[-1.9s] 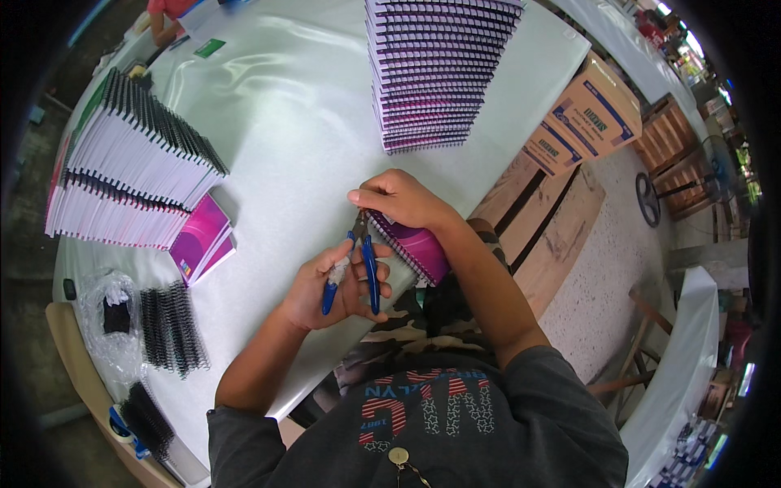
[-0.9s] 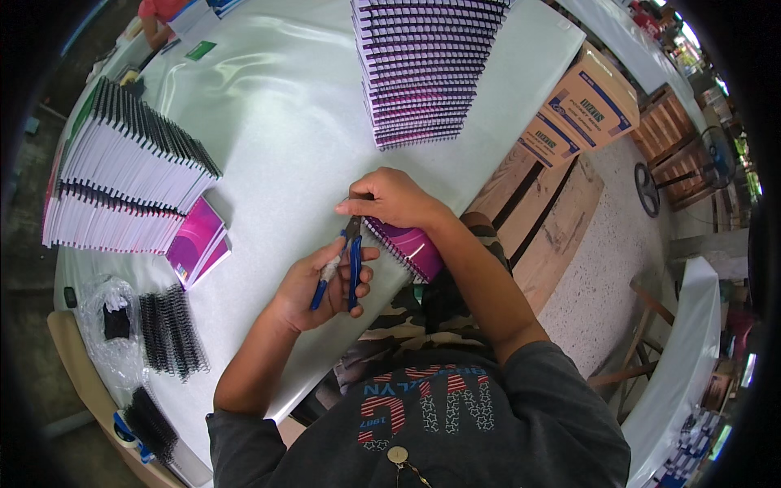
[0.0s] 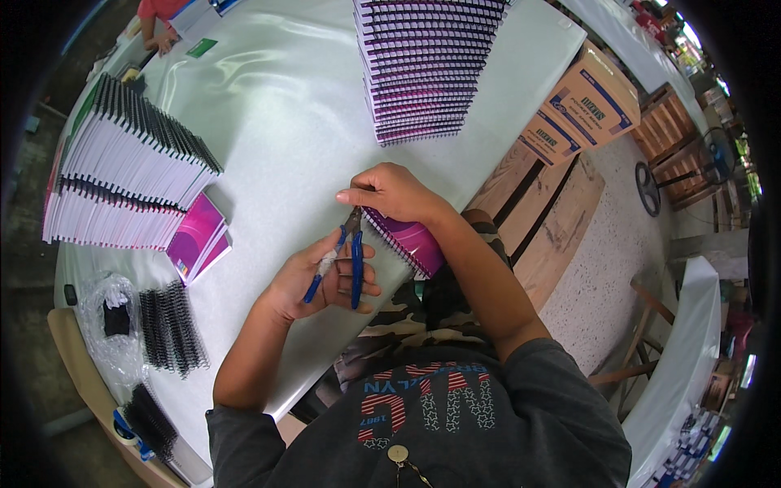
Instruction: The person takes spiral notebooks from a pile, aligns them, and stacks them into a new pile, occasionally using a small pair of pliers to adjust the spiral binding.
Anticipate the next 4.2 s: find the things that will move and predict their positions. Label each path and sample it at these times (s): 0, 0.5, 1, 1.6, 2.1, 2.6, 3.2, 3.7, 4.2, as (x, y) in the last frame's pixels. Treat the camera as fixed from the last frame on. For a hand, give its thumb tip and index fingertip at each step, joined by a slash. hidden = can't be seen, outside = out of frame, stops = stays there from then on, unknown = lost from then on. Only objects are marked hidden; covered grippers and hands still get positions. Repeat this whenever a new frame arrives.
blue-handled pliers: (347, 246) (350, 250) (341, 239) (274, 226) stops
purple spiral notebook: (409, 242) (411, 241) (411, 241) (397, 238) (414, 235) (402, 239) (395, 244) (398, 252) (396, 211)
left hand: (336, 222)/(365, 253) (336, 230)/(371, 260) (348, 248)/(327, 243) (347, 221)/(335, 195) (114, 281)/(99, 274) (183, 305)/(170, 302) (377, 255)/(361, 247) (393, 265)/(368, 252) (378, 242)/(364, 229)
right hand: (339, 199)/(370, 202) (340, 195)/(367, 206) (341, 195)/(364, 212) (343, 198)/(357, 204) (358, 198)/(365, 205) (340, 210)/(344, 205) (332, 205)/(342, 205) (333, 206)/(355, 210) (414, 166)/(417, 167)

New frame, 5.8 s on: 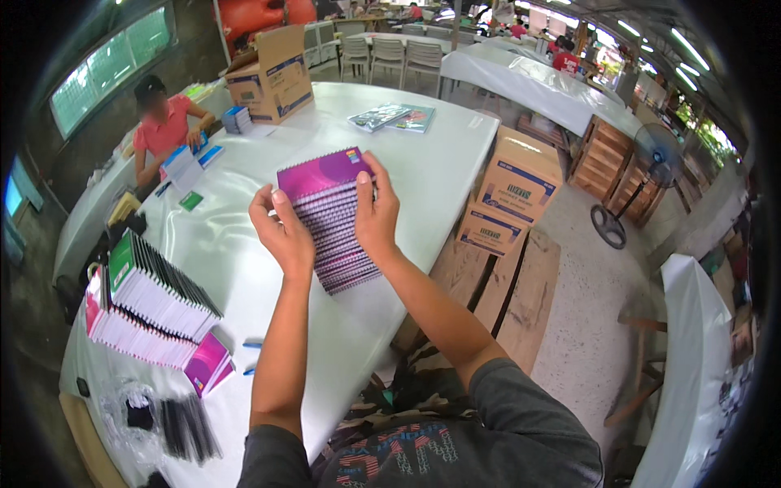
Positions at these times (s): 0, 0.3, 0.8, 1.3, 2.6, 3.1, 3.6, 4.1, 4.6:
purple spiral notebook: (205, 362) (205, 362) (206, 355) (277, 368) (286, 372) stops
left hand: (279, 196)/(271, 192) (257, 326)/(248, 314) (219, 366)/(213, 355) (267, 388)/(264, 379) (202, 418)/(193, 424) (186, 419)/(179, 420) (200, 418)/(194, 422) (201, 422)/(193, 426) (190, 419)/(183, 424)
right hand: (366, 174)/(370, 156) (406, 259)/(411, 235) (276, 385)/(259, 366) (281, 348)/(274, 350) (296, 378)/(277, 368) stops

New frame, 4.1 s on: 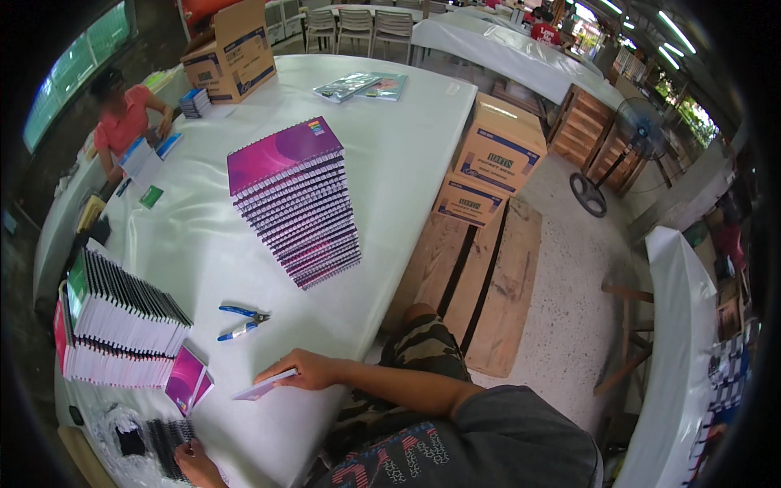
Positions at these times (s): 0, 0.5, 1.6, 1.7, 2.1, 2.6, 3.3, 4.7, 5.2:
black spiral coil: hidden hidden (223, 393) (218, 391) (237, 389) (230, 388) (229, 392) (238, 386) (242, 390)
left hand: (191, 440)/(185, 446) (180, 440)/(174, 447) (226, 396)/(216, 392) (227, 394)/(216, 383) (230, 401)/(222, 386) (234, 395)/(225, 382) (235, 402)/(226, 385) (242, 394)/(235, 378) (243, 397)/(235, 384)

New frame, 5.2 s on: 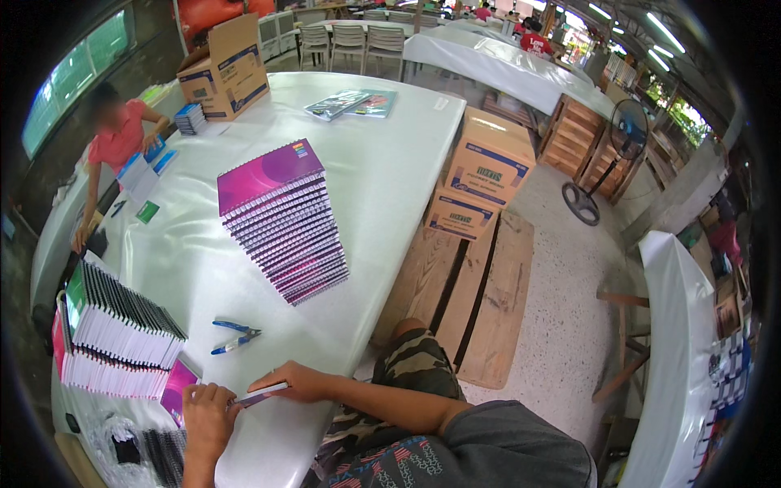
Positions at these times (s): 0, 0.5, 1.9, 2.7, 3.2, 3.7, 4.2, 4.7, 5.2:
purple spiral notebook: (262, 394) (277, 399) (307, 403) (307, 404) (309, 348) (314, 375) (319, 373) (302, 372) (292, 391)
black spiral coil: (236, 403) (239, 404) (254, 396) (282, 363) (304, 337) (299, 355) (303, 353) hidden hidden
left hand: (237, 409)/(229, 396) (260, 414)/(224, 378) (326, 415)/(257, 381) (327, 408)/(254, 373) (301, 399)/(289, 364) (292, 358)/(291, 354) (289, 360)/(291, 350) (289, 373)/(289, 362) (285, 392)/(279, 383)
right hand: (267, 395)/(252, 387) (285, 402)/(261, 393) (310, 405)/(286, 391) (310, 409)/(289, 390) (300, 409)/(279, 366) (304, 362)/(300, 349) (306, 370)/(307, 355) (300, 382)/(293, 354) (294, 417)/(267, 352)

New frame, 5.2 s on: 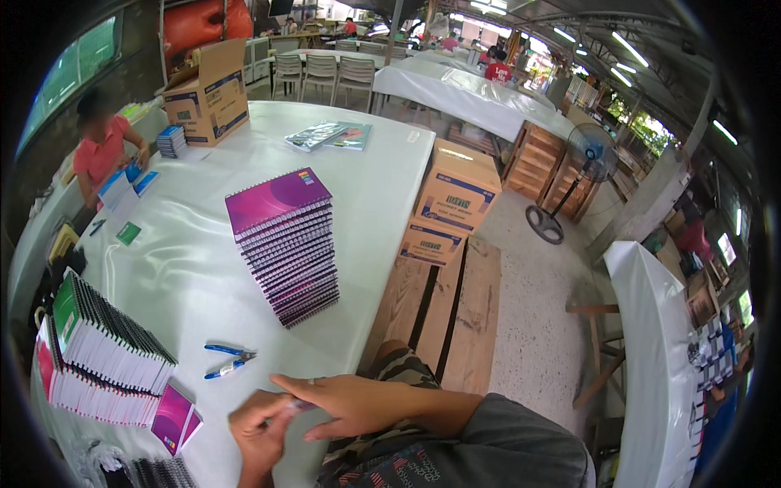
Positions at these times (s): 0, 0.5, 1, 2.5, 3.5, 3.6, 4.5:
blue-handled pliers: (233, 357) (233, 357) (233, 357) (233, 357) (257, 374) (251, 374) (339, 399)
purple spiral notebook: (300, 405) (304, 420) (298, 399) (320, 377) (390, 374) (387, 377) (371, 385)
black spiral coil: hidden hidden (291, 375) (319, 377) (382, 372) (378, 377) (363, 383)
left hand: (291, 409)/(286, 399) (290, 415)/(281, 407) (276, 386)/(273, 372) (298, 430)/(293, 434) (262, 389)/(244, 381) (262, 387)/(251, 379) (320, 387)/(366, 392)
right hand: (305, 430)/(273, 369) (304, 448)/(263, 373) (292, 382)/(287, 372) (343, 325)/(317, 329) (364, 311)/(367, 333) (354, 313)/(357, 337) (334, 333)/(339, 351)

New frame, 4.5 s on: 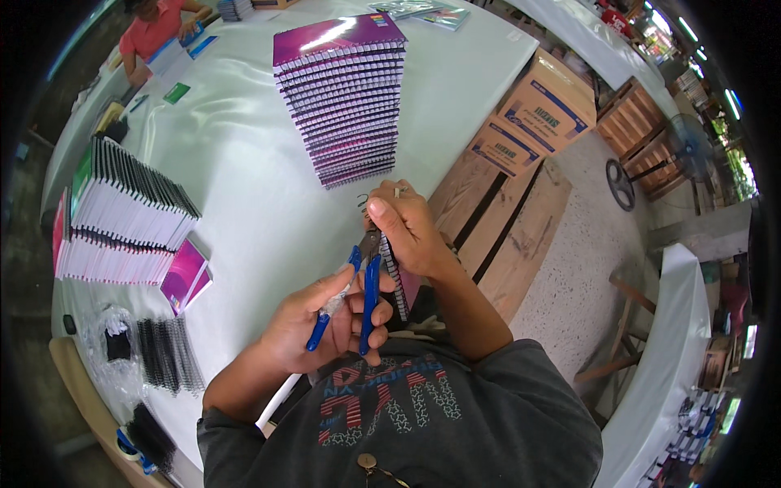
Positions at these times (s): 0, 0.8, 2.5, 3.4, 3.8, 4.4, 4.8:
blue-handled pliers: (358, 283) (354, 288) (270, 259) stops
purple spiral notebook: (400, 276) (392, 284) (353, 305) (329, 16) (334, 31) stops
black spiral coil: (392, 271) (386, 279) (359, 303) outside (328, 15) hidden hidden
left hand: (339, 263)/(392, 284) (337, 263)/(379, 291) (243, 318)/(239, 308) (251, 28)/(241, 26) (286, 38)/(275, 45) (188, 209)/(179, 198) (205, 287)/(193, 273)
right hand: (375, 201)/(377, 225) (357, 216)/(368, 235) (333, 226)/(333, 260) (404, 3)/outside (389, 26)/(393, 18) (448, 112)/(449, 91) (295, 293)/(280, 280)

